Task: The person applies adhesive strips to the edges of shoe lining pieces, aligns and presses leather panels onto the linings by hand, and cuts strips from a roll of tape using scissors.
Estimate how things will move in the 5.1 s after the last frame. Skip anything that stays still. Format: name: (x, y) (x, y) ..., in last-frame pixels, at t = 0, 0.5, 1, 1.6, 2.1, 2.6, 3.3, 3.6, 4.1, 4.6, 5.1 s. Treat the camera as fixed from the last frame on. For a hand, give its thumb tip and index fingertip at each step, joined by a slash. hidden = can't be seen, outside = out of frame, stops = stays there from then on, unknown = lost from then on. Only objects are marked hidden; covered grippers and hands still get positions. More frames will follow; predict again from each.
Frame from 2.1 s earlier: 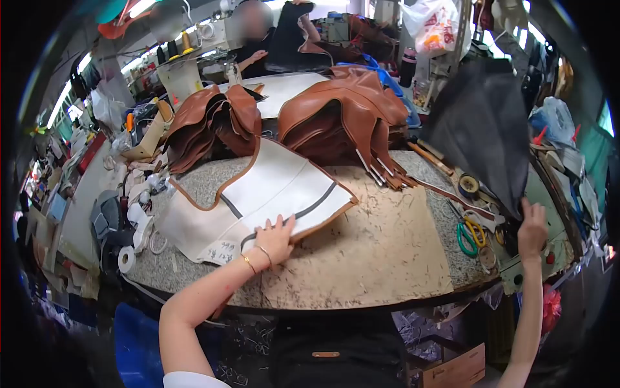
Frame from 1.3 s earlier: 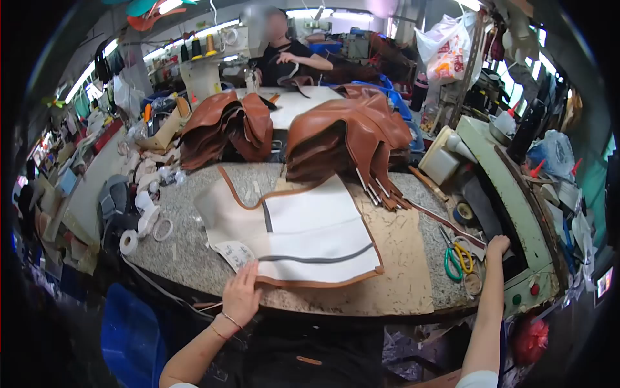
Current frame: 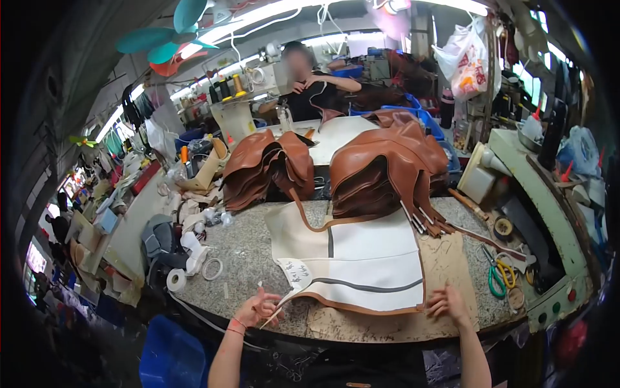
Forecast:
brown adhesive leather strip: (487, 242) (487, 242) (489, 243) (418, 305) (424, 304) (413, 299) (352, 336) (272, 342) (404, 320) (363, 329) (360, 331)
thin white tape backing: hidden hidden hidden hidden hidden hidden (377, 332) (453, 369) hidden hidden hidden
left hand: (262, 289)/(280, 300) (294, 292)/(297, 285) (326, 287)/(327, 276) (402, 291)/(406, 285) (359, 324)/(360, 320) (346, 299)/(350, 297) (288, 297)/(296, 294) (170, 262)/(176, 256) (416, 311)/(422, 299) (438, 308)/(433, 310) (432, 307)/(421, 311)
right hand: (440, 291)/(434, 292) (419, 264)/(420, 258) (457, 226)/(459, 221) (414, 304)/(413, 293) (367, 327)/(368, 322) (354, 298)/(353, 293) (424, 320)/(424, 324) (459, 375)/(459, 373) (438, 308)/(434, 301) (456, 308)/(454, 293) (443, 321)/(441, 307)

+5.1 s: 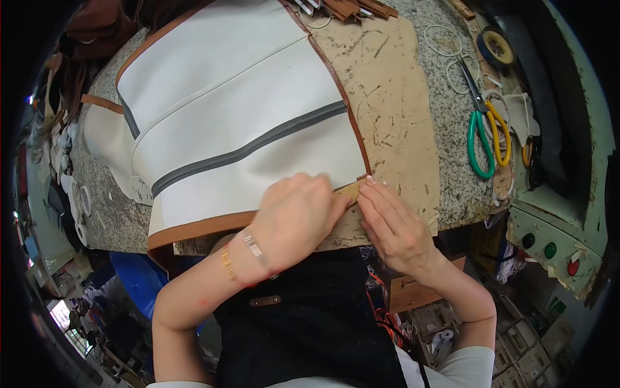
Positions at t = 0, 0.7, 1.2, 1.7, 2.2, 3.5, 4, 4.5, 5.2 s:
brown leather boot panel with white backing: (223, 97) (223, 97) (199, 112) (194, 120) (194, 118) (202, 133) (196, 134) (79, 96) (96, 121)
brown adhesive leather strip: (223, 238) (257, 220) (199, 227) (171, 224) (157, 217) (189, 235) (154, 235) hidden hidden
left hand: (341, 195)/(315, 203) (257, 230)/(238, 222) (156, 220)/(155, 214) (152, 219)/(145, 222) (153, 216)/(145, 221) (152, 243)/(149, 252) (97, 179)/(100, 173) (51, 151)/(56, 130) (239, 194)/(268, 125)
right hand: (367, 223)/(363, 195) (311, 227)/(290, 197) (271, 241)/(258, 227) (256, 238)/(232, 218) (178, 231)/(167, 214) (179, 266)/(153, 238) (167, 302)/(146, 279) (527, 102)/(542, 92) unknown

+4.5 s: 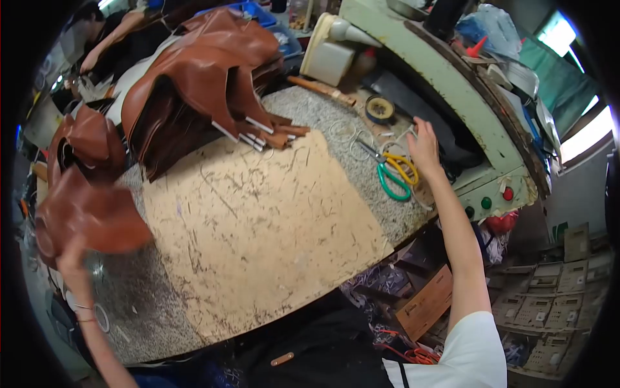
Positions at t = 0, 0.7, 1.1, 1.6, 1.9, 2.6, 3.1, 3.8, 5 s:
brown leather boot panel with white backing: (92, 215) (104, 243) (104, 243) (104, 243) (104, 243) (104, 243) (104, 243) (112, 252) (330, 241)
black and gray boot lining: (426, 121) (277, 155) (302, 255) (301, 248) (288, 249) (287, 246) (283, 266) (290, 278) (290, 278)
left hand: (78, 255)/(82, 238) (266, 257)/(265, 223) (265, 316)/(259, 282) (243, 257)/(227, 231) (254, 267)/(226, 234) (195, 276)/(187, 266) (177, 318)/(168, 300) (48, 251)/(49, 239) (147, 353)/(149, 326)
right hand: (409, 133)/(416, 118) (421, 123)/(386, 117) (348, 213)/(340, 211) (365, 219)/(369, 218) (299, 211)/(291, 184) (364, 324)/(342, 314) (249, 264)/(230, 241) (246, 267)/(228, 242) (426, 162)/(396, 143)

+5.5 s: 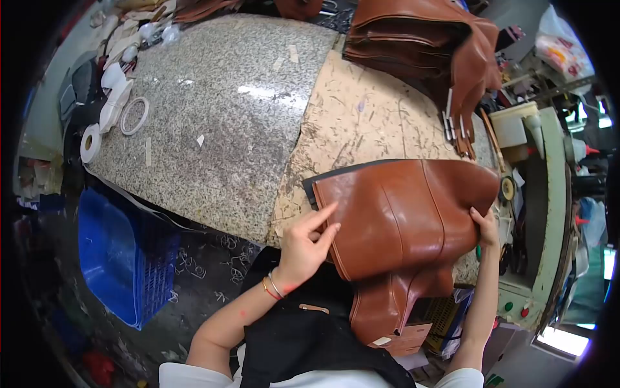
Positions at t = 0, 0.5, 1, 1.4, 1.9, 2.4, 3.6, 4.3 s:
brown leather boot panel with white backing: (407, 233) (400, 236) (401, 232) (383, 239) (380, 241) (384, 226) (470, 200) (446, 113)
black and gray boot lining: (315, 182) (315, 182) (315, 182) (315, 182) (315, 182) (315, 182) (459, 115) (389, 167)
left hand: (335, 226)/(335, 203) (325, 225)/(319, 192) (351, 194)/(362, 184) (380, 196)/(402, 189) (421, 186)/(442, 175) (332, 219)/(349, 192) (363, 229)/(383, 234) (301, 246)/(313, 244)
right hand: (471, 210)/(474, 195) (467, 216)/(470, 200) (458, 210)/(461, 198) (459, 208)/(462, 197) (457, 212)/(460, 194) (455, 208)/(463, 186) (489, 216)/(487, 205) (478, 238)/(487, 235)

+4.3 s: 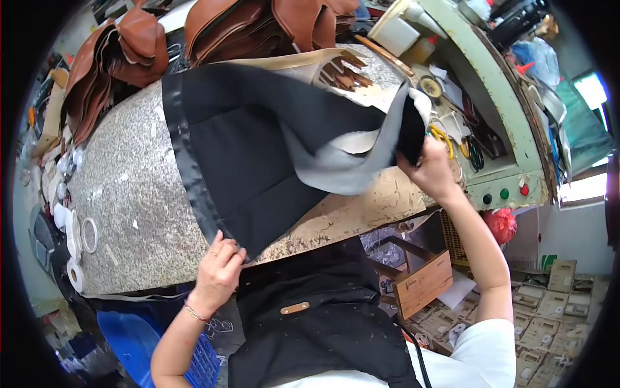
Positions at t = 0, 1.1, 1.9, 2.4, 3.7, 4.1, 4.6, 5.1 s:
brown leather boot panel with white backing: (300, 66) (357, 108) (351, 118) (358, 139) (372, 117) (378, 110) (382, 135) (381, 122)
black and gray boot lining: (271, 150) (275, 145) (284, 148) (300, 162) (335, 186) (337, 188) (330, 178) (313, 174)
brown adhesive leather strip: (281, 62) (297, 61) (309, 65) (326, 72) (377, 100) (383, 95) (387, 88) (374, 99)
left hand: (237, 261)/(242, 255) (206, 241)/(229, 204) (372, 208)/(380, 194) (376, 202)/(385, 179) (412, 180)/(411, 172) (394, 168)/(388, 155) (359, 136)/(370, 119) (373, 135)/(358, 114)
right hand: (398, 155)/(406, 145) (380, 173)/(380, 139) (387, 167)/(382, 142) (401, 176)/(402, 165) (413, 219)/(415, 230) (407, 201)/(412, 183) (402, 193)/(401, 164) (365, 139)/(371, 126)

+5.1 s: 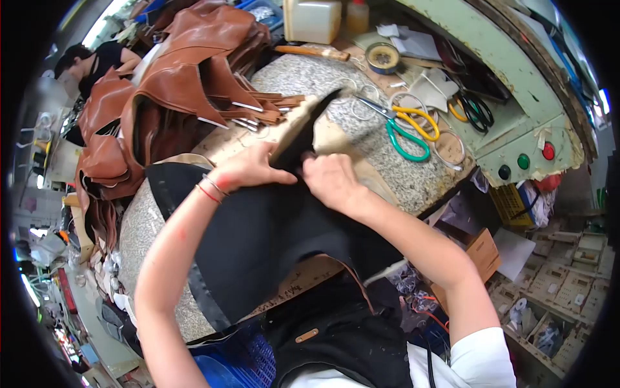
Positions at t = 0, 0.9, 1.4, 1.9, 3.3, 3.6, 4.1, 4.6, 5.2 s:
brown leather boot panel with white backing: (329, 138) (221, 185) (365, 262) (322, 241) (128, 230) (125, 221) (151, 347) (108, 106) (131, 107)
black and gray boot lining: (266, 233) (266, 249) (252, 223) (223, 203) (75, 253) (77, 245) (140, 310) hidden hidden
brown adhesive leather strip: (295, 126) (183, 181) (207, 155) (188, 141) (115, 153) (118, 146) (186, 317) hidden hidden
left hand: (295, 180)/(284, 155) (181, 146)/(194, 134) (153, 214)/(154, 209) (145, 261)/(159, 273) (66, 286)/(61, 277) (67, 274)/(64, 269) (76, 355)/(70, 348) (51, 118)/(52, 113) (107, 152)/(90, 138)
right hand: (306, 175)/(310, 154) (332, 175)/(344, 176) (302, 105)/(328, 118) (362, 169)/(372, 185) (184, 21)/(190, 33) (178, 14)/(182, 25) (420, 63)/(393, 154) unknown

